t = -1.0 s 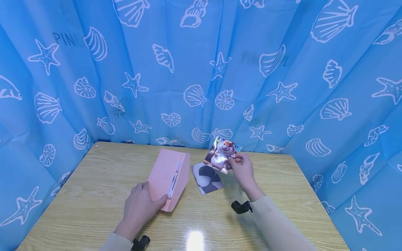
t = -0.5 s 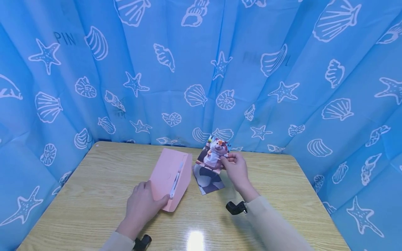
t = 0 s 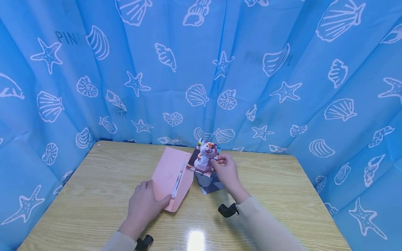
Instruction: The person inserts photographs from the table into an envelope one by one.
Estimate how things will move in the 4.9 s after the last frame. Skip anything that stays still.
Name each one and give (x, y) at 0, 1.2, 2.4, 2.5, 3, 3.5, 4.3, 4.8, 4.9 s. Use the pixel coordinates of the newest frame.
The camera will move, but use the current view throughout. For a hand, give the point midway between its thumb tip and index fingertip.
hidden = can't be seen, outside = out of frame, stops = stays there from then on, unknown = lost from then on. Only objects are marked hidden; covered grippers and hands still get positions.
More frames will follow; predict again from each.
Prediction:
colorful cartoon cat photograph: (204, 158) (189, 176) (185, 178) (184, 179) (183, 180) (181, 178) (176, 181) stops
right hand: (218, 160) (202, 176) (196, 176) (195, 177) (192, 176) (188, 177) (199, 172) (211, 171) (213, 171)

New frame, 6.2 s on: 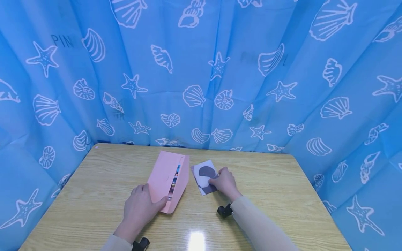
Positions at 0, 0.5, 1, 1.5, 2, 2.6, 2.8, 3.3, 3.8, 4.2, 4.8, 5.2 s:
gray and white photograph: (206, 177) (206, 177) (206, 177) (209, 178) (209, 171) (207, 156) (204, 155) (194, 161) (190, 168) (190, 170) (184, 180) (184, 177)
right hand: (218, 178) (218, 178) (218, 178) (223, 179) (223, 174) (221, 161) (219, 160) (211, 164) (205, 168) (205, 169) (197, 178) (199, 168)

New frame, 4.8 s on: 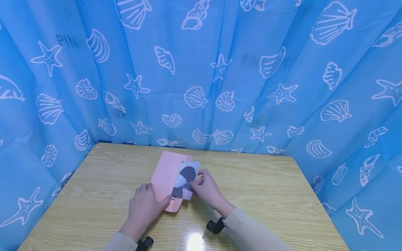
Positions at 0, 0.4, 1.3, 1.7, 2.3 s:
right hand: (197, 178) (200, 169) (191, 176) (188, 177) (185, 179)

